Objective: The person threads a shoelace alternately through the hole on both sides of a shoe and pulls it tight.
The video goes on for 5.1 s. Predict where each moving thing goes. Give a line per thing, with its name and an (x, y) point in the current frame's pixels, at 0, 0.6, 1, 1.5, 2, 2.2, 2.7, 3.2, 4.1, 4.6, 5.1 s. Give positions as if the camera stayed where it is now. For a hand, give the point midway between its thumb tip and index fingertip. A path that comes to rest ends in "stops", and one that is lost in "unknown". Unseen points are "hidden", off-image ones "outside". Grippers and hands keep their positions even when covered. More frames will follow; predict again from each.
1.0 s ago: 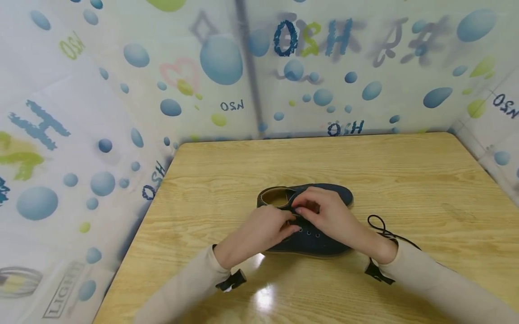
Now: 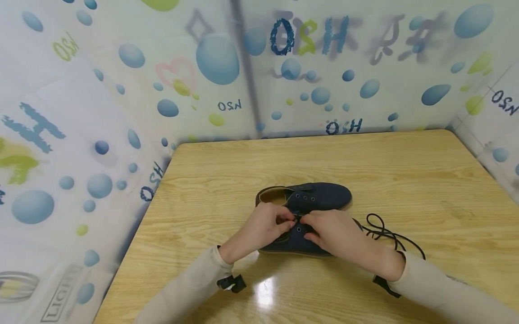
black shoelace: (298, 218) (298, 219) (299, 220) (300, 228) (306, 229) (297, 229) (273, 231) (266, 210) (294, 217) (288, 225) (279, 230)
left hand: (291, 224) (293, 223) (295, 224) (293, 238) (301, 232) (302, 226) (258, 230) (244, 206) (286, 223) (279, 228) (266, 244)
right hand: (299, 232) (301, 236) (301, 236) (301, 235) (302, 232) (302, 231) (300, 232) (301, 233) (303, 233) (298, 224) (289, 226)

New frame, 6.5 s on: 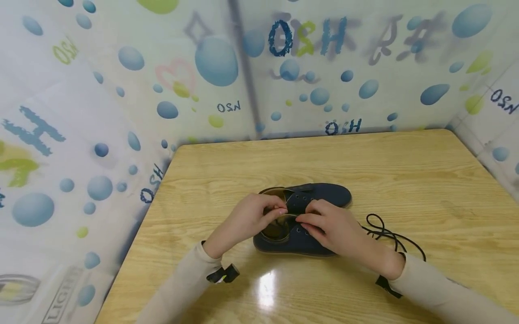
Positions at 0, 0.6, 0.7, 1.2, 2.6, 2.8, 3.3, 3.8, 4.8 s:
black shoelace: (283, 221) (288, 227) (288, 226) (293, 220) (278, 207) (274, 209) (272, 225) (278, 226) (294, 223)
left hand: (283, 213) (281, 227) (282, 228) (289, 223) (275, 181) (265, 182) (252, 222) (263, 233) (288, 230)

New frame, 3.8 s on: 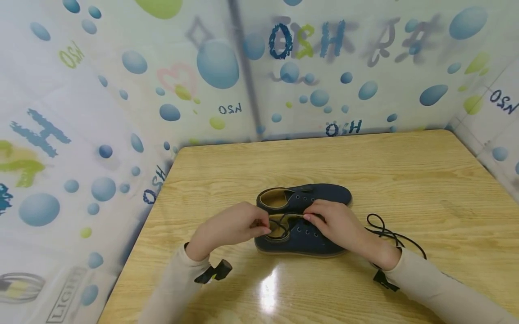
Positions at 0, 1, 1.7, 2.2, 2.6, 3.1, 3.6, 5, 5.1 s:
black shoelace: (278, 226) (295, 222) (300, 221) (298, 222) (296, 221) (292, 221) (296, 222) (286, 219) (288, 220)
left hand: (264, 232) (288, 229) (294, 226) (293, 225) (291, 228) (286, 224) (295, 227) (276, 217) (279, 218)

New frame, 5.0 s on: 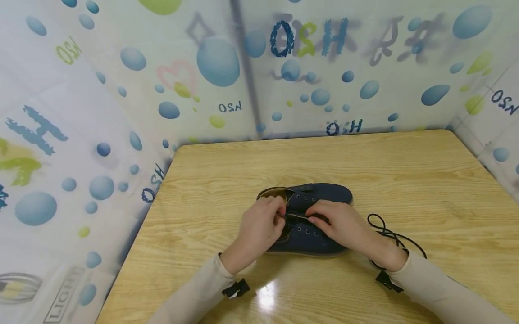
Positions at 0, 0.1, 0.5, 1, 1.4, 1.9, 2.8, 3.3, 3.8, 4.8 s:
black shoelace: (286, 219) (289, 220) (280, 215) (275, 204) (268, 204) (259, 218) (289, 244) (287, 232) (271, 212) (288, 223)
left hand: (277, 217) (279, 218) (262, 228) (265, 202) (257, 198) (276, 211) (281, 221) (287, 213) (258, 199) (278, 234)

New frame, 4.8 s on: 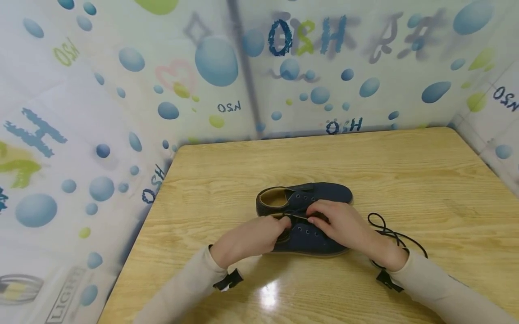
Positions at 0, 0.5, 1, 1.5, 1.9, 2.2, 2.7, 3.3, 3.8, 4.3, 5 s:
black shoelace: (288, 223) (285, 224) (290, 218) (283, 218) (286, 218) (283, 219) (283, 224) (286, 225) (284, 227) (279, 231) (279, 231)
black shoelace: (386, 230) (386, 230) (386, 230) (386, 230) (386, 230) (386, 230) (386, 230) (386, 230) (377, 237) (372, 234) (354, 212)
left hand: (278, 234) (276, 231) (285, 216) (280, 216) (279, 211) (273, 214) (268, 232) (277, 231) (272, 229) (286, 210) (301, 197)
right hand: (303, 217) (299, 212) (300, 219) (302, 216) (302, 214) (301, 216) (302, 218) (341, 197) (369, 230) (369, 246) (357, 220)

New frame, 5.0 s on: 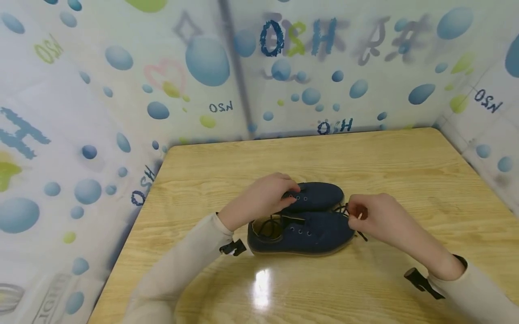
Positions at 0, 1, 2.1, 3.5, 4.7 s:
black shoelace: (345, 212) (313, 197) (312, 198) (308, 180) (242, 160)
left hand: (294, 197) (306, 191) (305, 203) (302, 165) (184, 92)
right hand: (348, 219) (311, 197) (306, 201) stops

